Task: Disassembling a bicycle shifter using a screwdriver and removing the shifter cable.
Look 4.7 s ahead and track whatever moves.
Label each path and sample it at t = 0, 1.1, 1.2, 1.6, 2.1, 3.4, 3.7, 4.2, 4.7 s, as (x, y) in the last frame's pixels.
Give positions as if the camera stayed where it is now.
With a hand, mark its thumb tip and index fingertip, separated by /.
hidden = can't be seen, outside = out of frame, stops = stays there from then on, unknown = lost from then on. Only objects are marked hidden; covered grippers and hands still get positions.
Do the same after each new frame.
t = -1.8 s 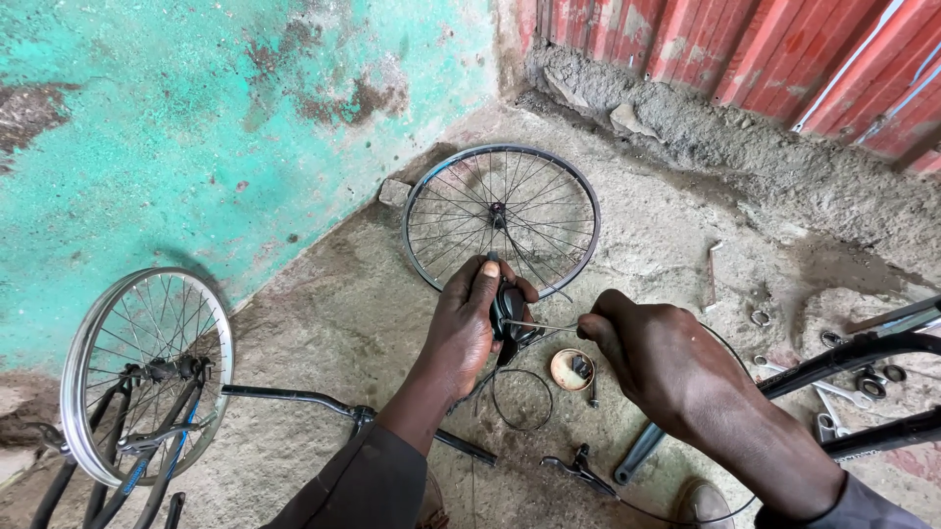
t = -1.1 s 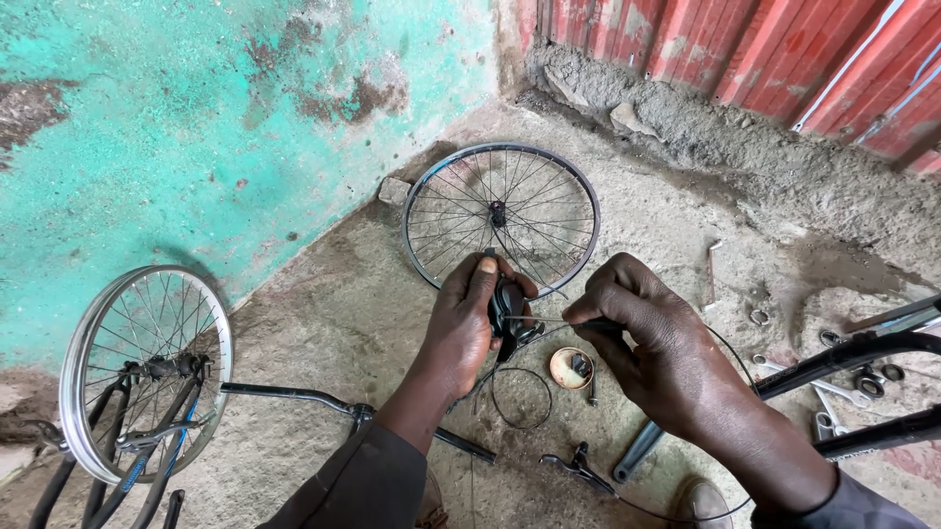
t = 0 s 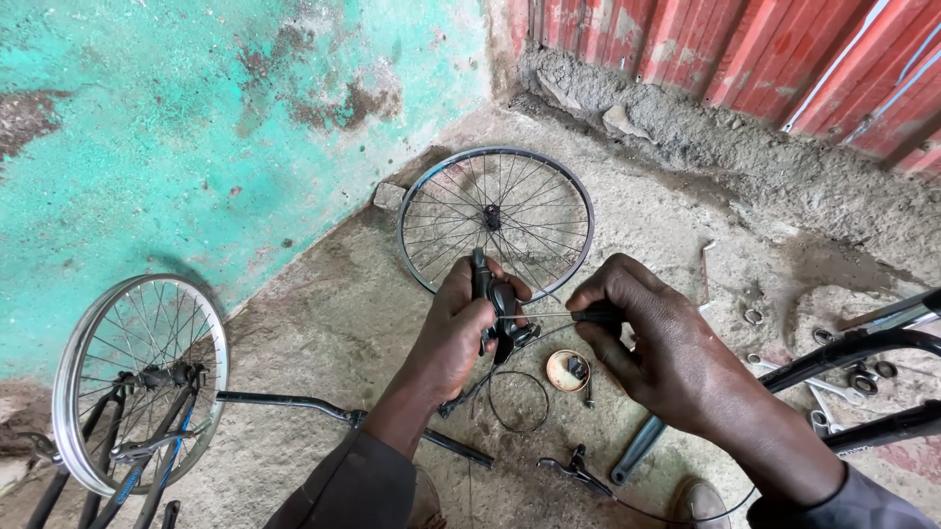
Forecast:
black-handled screwdriver: (575, 314) (583, 319) (584, 314) (582, 309) (595, 295) (605, 314) (605, 314) (597, 313) (593, 331)
left hand: (488, 320)/(499, 271) (491, 327)/(504, 270) (490, 328)/(505, 270) (487, 322)/(500, 268) (491, 316)/(497, 263) (477, 333)/(496, 277) (478, 332)/(495, 275) (486, 338)/(501, 282) (490, 346)/(506, 297)
right hand: (578, 337)/(580, 310) (588, 327)/(597, 315) (592, 327)/(595, 330) (589, 328)/(587, 323) (602, 318)/(603, 300) (615, 327)/(617, 320) (615, 329)/(617, 321) (594, 327)/(602, 317) (592, 341)/(597, 340)

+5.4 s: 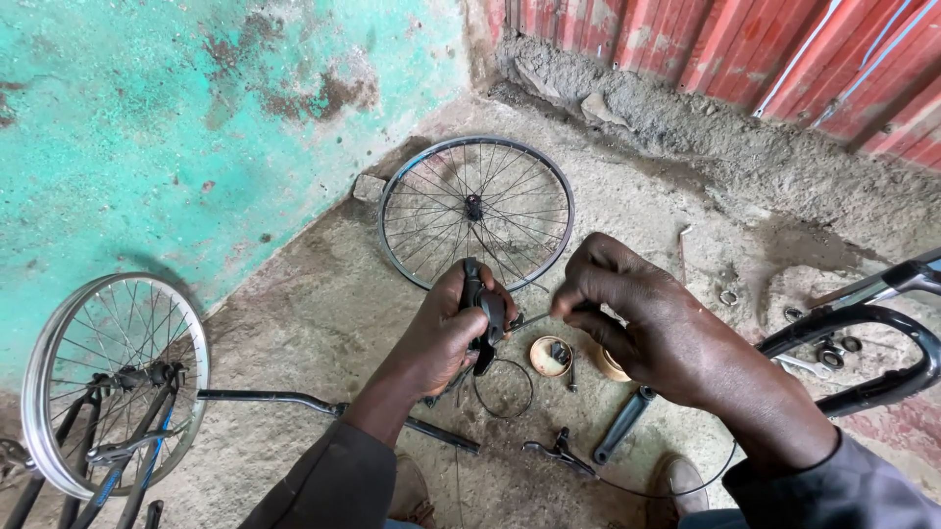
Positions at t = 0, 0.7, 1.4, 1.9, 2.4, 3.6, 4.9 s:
black bicycle shifter with cable: (485, 312) (481, 305) (479, 305) (480, 306) (481, 300) (483, 301) (506, 298)
left hand: (473, 325)/(490, 287) (472, 316)/(484, 282) (470, 314)/(481, 281) (471, 317)/(483, 282) (475, 307)/(481, 273) (476, 309)/(480, 275) (503, 302)/(504, 266)
right hand: (569, 326)/(564, 308) (576, 317)/(585, 323) (572, 320)/(587, 313) (571, 320)/(588, 328) (585, 313)/(587, 312) (583, 304)/(591, 299) (534, 318)/(542, 325)

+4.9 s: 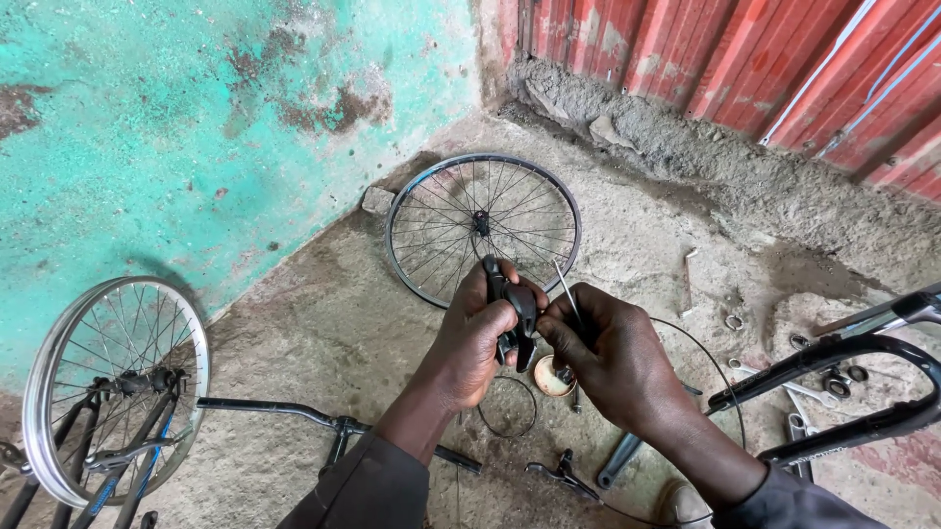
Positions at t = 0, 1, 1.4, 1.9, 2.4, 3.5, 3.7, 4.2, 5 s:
black bicycle shifter with cable: (515, 309) (516, 309) (515, 310) (519, 311) (527, 304) (529, 302) (534, 308) (504, 290) (508, 299)
black-handled screwdriver: (575, 310) (567, 323) (566, 320) (569, 321) (581, 308) (606, 296) (616, 292) (611, 278) (604, 265)
left hand: (511, 313)/(513, 277) (508, 320)/(516, 281) (508, 318)/(513, 281) (510, 327)/(526, 278) (525, 315)/(538, 266) (524, 303)/(537, 272) (529, 309)/(539, 275) (508, 293)/(513, 264) (511, 306)/(519, 279)
right hand: (541, 329)/(549, 336) (553, 344)/(547, 331) (541, 326)/(542, 342) (559, 340)/(557, 332) (558, 319)/(556, 333) (584, 303)/(568, 306) (583, 296)/(573, 298) (563, 391)/(570, 391) (587, 262)/(580, 270)

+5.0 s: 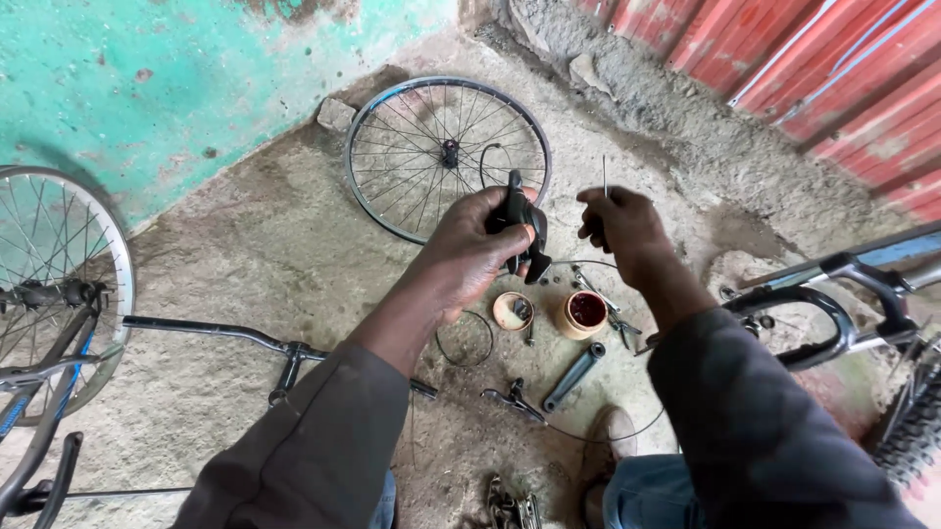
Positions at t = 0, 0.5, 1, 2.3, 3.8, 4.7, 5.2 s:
black bicycle shifter with cable: (523, 228) (561, 238) (553, 225) (539, 219) (536, 243) (511, 239) (523, 244)
black-handled screwdriver: (606, 203) (633, 211) (628, 205) (637, 214) (603, 222) (547, 317) (595, 218)
left hand: (530, 235)/(535, 208) (551, 253)/(559, 211) (554, 236)/(559, 190) (538, 245)/(547, 186) (550, 232)/(543, 219) (534, 208)/(530, 222) (552, 235)/(541, 215)
right hand: (588, 198)/(579, 207) (595, 225)/(584, 222) (633, 235)/(612, 216) (651, 202)/(643, 212) (566, 255)/(567, 248) (533, 322)/(535, 332) (597, 221)/(593, 234)

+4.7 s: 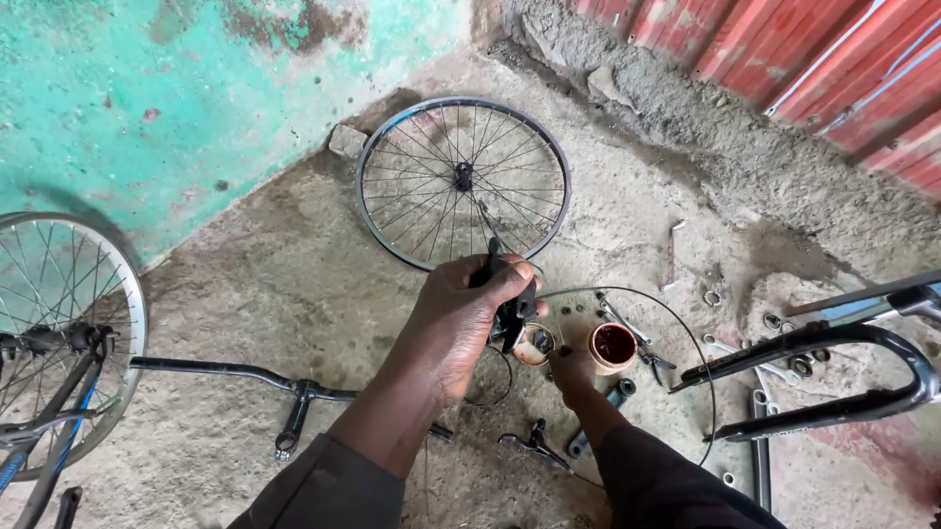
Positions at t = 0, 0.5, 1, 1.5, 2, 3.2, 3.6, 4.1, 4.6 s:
black bicycle shifter with cable: (509, 294) (522, 300) (527, 296) (544, 307) (545, 309) (538, 309) (559, 326) (563, 336) (561, 334)
black-handled screwdriver: (565, 350) (610, 253) (650, 285) (654, 297) (649, 294) (650, 273) (636, 284) (613, 287) (616, 289)
left hand: (533, 260)/(531, 273) (552, 293)/(542, 265) (508, 256)/(540, 259) (539, 265)/(555, 264) (541, 268)/(558, 266) (524, 264)/(551, 269) (550, 281)/(579, 284) (563, 297)/(585, 295) (560, 294)/(583, 293)
right hand: (549, 355)/(552, 366) (612, 256)/(609, 269) (659, 298)/(646, 278) (657, 299)/(646, 295) (653, 298)/(644, 296) (670, 285)/(641, 280) (598, 304)/(593, 294) (584, 308)/(586, 318) (590, 305)/(583, 324)

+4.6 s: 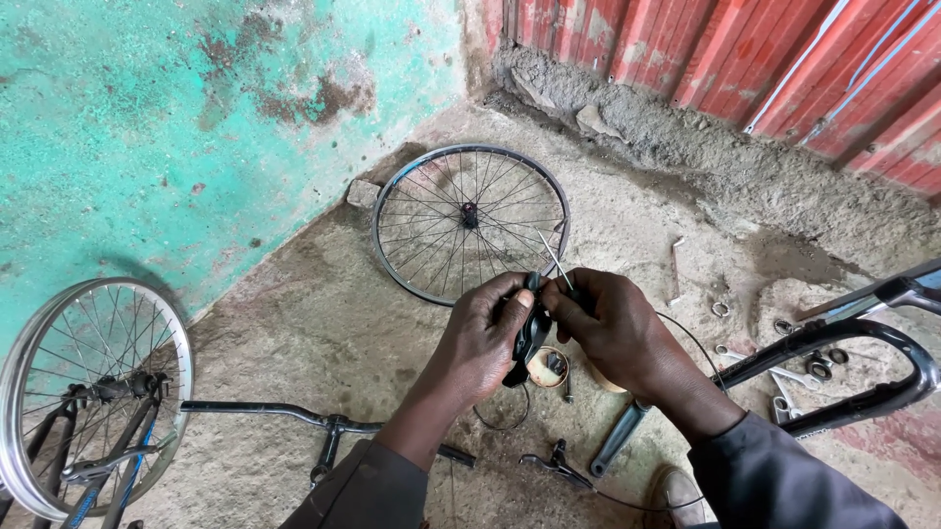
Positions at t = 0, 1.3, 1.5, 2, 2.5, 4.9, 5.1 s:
black bicycle shifter with cable: (528, 329) (531, 332) (527, 331) (527, 334) (521, 327) (516, 272) (528, 274)
black-handled screwdriver: (570, 285) (567, 291) (560, 290) (561, 296) (571, 293) hidden (700, 220)
left hand: (523, 293)/(546, 293) (526, 301)/(543, 293) (520, 295)/(545, 293) (524, 296)/(550, 295) (507, 287)/(532, 288) (498, 256)/(513, 235) (516, 260)/(526, 231)

